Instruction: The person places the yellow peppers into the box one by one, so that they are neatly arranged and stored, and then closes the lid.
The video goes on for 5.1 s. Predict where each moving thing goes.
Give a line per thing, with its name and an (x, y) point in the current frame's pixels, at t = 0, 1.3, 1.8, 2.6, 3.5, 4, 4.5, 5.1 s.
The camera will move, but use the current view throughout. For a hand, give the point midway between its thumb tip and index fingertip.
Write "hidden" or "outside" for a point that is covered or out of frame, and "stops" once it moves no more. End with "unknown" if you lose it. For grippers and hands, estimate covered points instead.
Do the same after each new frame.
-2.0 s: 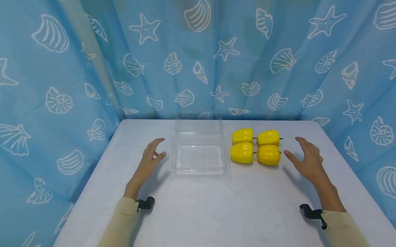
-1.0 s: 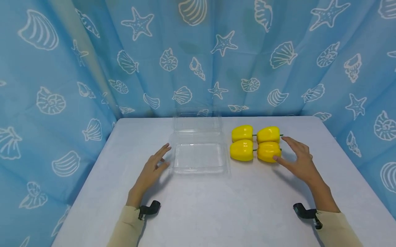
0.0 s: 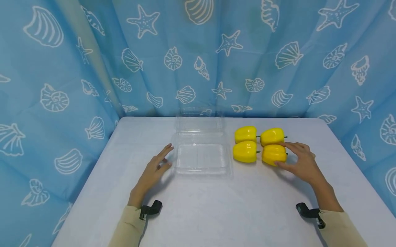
yellow bell pepper: (274, 155) (264, 144) (252, 143) (236, 140) (216, 139) (206, 140) (197, 140) (189, 142)
right hand: (278, 152) (268, 142) (256, 142) (240, 139) (220, 138) (210, 138) (202, 138) (194, 140)

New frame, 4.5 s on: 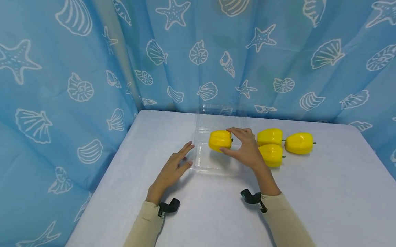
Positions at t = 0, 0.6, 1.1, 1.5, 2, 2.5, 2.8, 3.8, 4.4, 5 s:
yellow bell pepper: (220, 141) (211, 141) (209, 143) stops
right hand: (226, 138) (216, 139) (213, 140) (212, 141) (212, 141) (212, 141) (213, 141) (229, 136) (239, 136) (250, 137)

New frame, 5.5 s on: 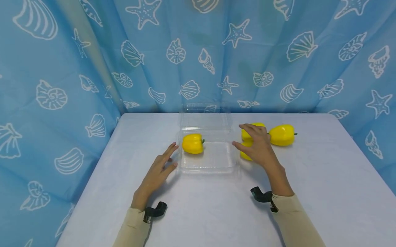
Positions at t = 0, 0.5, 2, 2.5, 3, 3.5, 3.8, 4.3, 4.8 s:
yellow bell pepper: (251, 152) (251, 152) (251, 152) (253, 149) (252, 149) (253, 148) (254, 146) (255, 143) (252, 140)
right hand: (238, 134) (244, 136) (255, 142) (255, 144) (255, 145) (256, 145) (257, 144) (259, 141) (256, 138)

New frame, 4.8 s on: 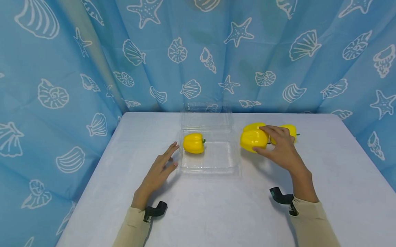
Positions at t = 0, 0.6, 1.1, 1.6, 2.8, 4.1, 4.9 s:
yellow bell pepper: (254, 140) (250, 138) (247, 137) (243, 136) (232, 135) (219, 135) (218, 137)
right hand: (258, 138) (254, 136) (250, 135) (246, 134) (236, 133) (223, 132) (222, 134)

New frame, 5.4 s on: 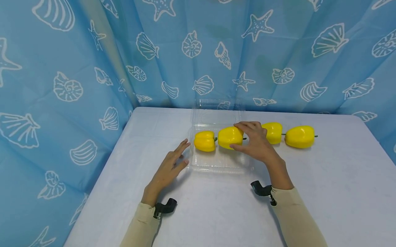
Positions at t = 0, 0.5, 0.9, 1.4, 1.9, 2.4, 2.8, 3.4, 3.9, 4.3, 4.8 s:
right hand: (234, 135) (234, 136) (233, 137) (233, 138) (232, 139) (232, 138) (239, 133) (255, 130) (266, 129) (274, 129) (286, 130)

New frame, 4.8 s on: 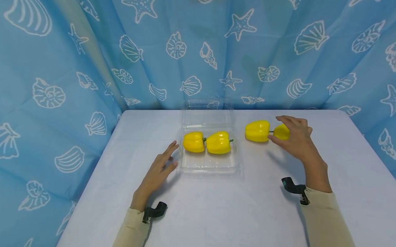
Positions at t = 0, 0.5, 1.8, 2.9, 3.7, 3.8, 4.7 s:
yellow bell pepper: (286, 132) (286, 132) (288, 133) (289, 132) (288, 129) (286, 130) (273, 130)
right hand: (273, 128) (283, 127) (289, 129) (291, 129) (291, 127) (290, 127) (277, 128)

